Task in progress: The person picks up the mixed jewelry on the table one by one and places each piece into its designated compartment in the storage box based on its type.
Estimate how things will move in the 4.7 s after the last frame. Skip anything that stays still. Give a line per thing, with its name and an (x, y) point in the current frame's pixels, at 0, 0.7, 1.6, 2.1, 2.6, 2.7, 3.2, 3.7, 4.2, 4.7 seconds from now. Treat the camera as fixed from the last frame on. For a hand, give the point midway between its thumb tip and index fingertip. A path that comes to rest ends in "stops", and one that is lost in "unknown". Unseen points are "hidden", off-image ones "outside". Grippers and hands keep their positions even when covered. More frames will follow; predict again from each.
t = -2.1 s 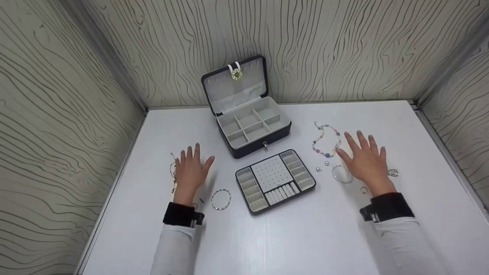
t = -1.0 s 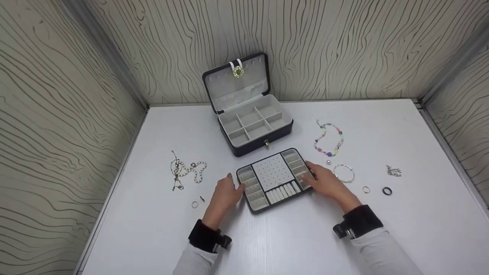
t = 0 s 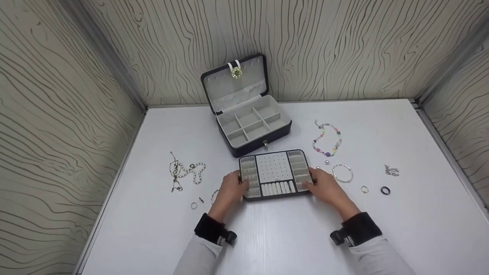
pearl stud earring: (318, 167) (318, 167) (317, 167) (316, 168) (318, 170) (319, 170) (308, 170) (294, 170) (289, 172) (288, 175)
right hand: (313, 181) (316, 184) (321, 172) (321, 174) (323, 176) (324, 176) (315, 171) (300, 176) (296, 178) (294, 181)

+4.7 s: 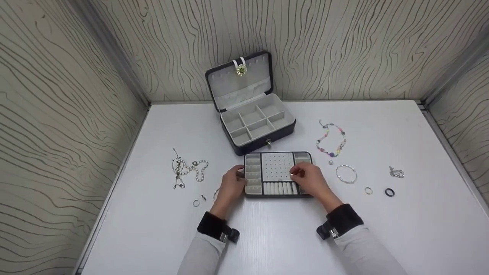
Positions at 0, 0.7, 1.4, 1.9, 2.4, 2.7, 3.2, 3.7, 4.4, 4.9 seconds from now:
pearl stud earring: (331, 163) (331, 163) (331, 163) (330, 163) (331, 162) (331, 156) (308, 159) (289, 168) (287, 172) (287, 174)
right hand: (297, 181) (301, 179) (337, 166) (336, 170) (336, 168) (334, 162) (311, 165) (295, 175) (292, 178) (292, 181)

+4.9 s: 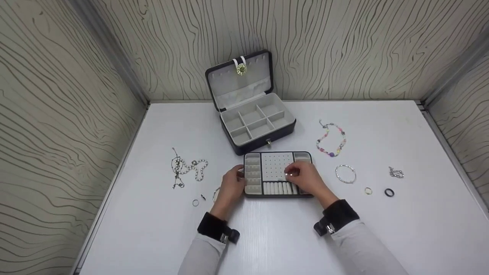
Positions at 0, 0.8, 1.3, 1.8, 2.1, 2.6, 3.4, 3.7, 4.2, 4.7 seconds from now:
black ring: (389, 192) (389, 192) (389, 192) (389, 192) (389, 191) (389, 191) (388, 190) (385, 184) (348, 178) (319, 182)
right hand: (292, 181) (297, 181) (315, 181) (368, 182) (389, 191) (391, 195) (389, 197) (386, 191) (351, 184) (323, 188)

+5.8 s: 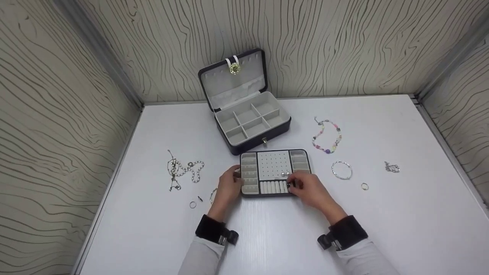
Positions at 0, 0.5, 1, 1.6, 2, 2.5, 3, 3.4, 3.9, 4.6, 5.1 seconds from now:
gold ring: (364, 186) (364, 186) (364, 186) (364, 186) (364, 186) (364, 185) (364, 185) (364, 185) (363, 181) (328, 175) (295, 181)
right hand: (294, 193) (294, 193) (294, 193) (293, 193) (301, 189) (357, 185) (369, 194) (370, 196) (369, 191) (335, 183) (300, 189)

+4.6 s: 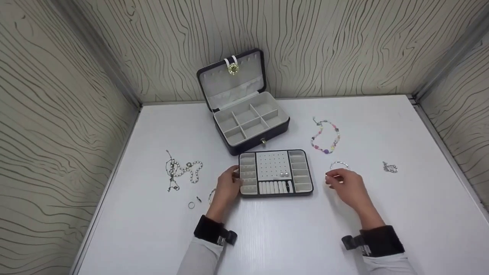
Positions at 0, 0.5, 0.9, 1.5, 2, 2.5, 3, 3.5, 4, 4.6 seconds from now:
gold ring: (327, 176) (294, 181) (285, 183) (282, 185) stops
right hand: (333, 183) (299, 189) (292, 190) (289, 193) (289, 193) (290, 192) (290, 192) (308, 182) (314, 175) (313, 172)

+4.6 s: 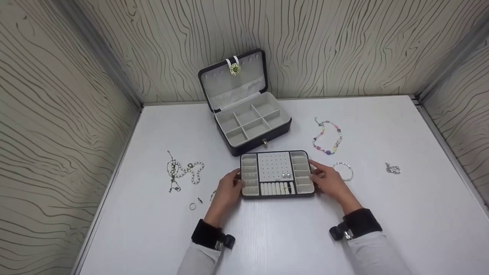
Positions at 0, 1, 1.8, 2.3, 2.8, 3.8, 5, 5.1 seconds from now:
dark silver ring: (200, 200) (200, 200) (200, 197) (197, 187) (214, 180) (277, 186) stops
left hand: (248, 181) (204, 204) (206, 201) (203, 192) (220, 184) (281, 192) (288, 195) (287, 195)

